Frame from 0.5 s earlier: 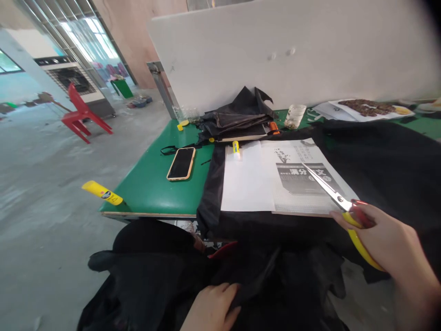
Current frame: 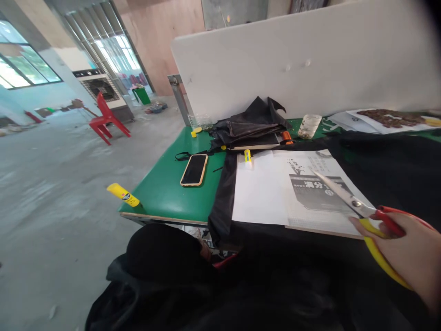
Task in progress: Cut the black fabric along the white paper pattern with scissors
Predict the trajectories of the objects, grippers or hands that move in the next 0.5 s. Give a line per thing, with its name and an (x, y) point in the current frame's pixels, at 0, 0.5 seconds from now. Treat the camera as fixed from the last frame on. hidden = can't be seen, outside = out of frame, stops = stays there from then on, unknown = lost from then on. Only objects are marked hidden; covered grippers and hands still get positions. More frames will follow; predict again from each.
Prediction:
red and yellow handled scissors: (342, 206) (321, 189)
large black fabric sheet: (271, 288) (262, 271)

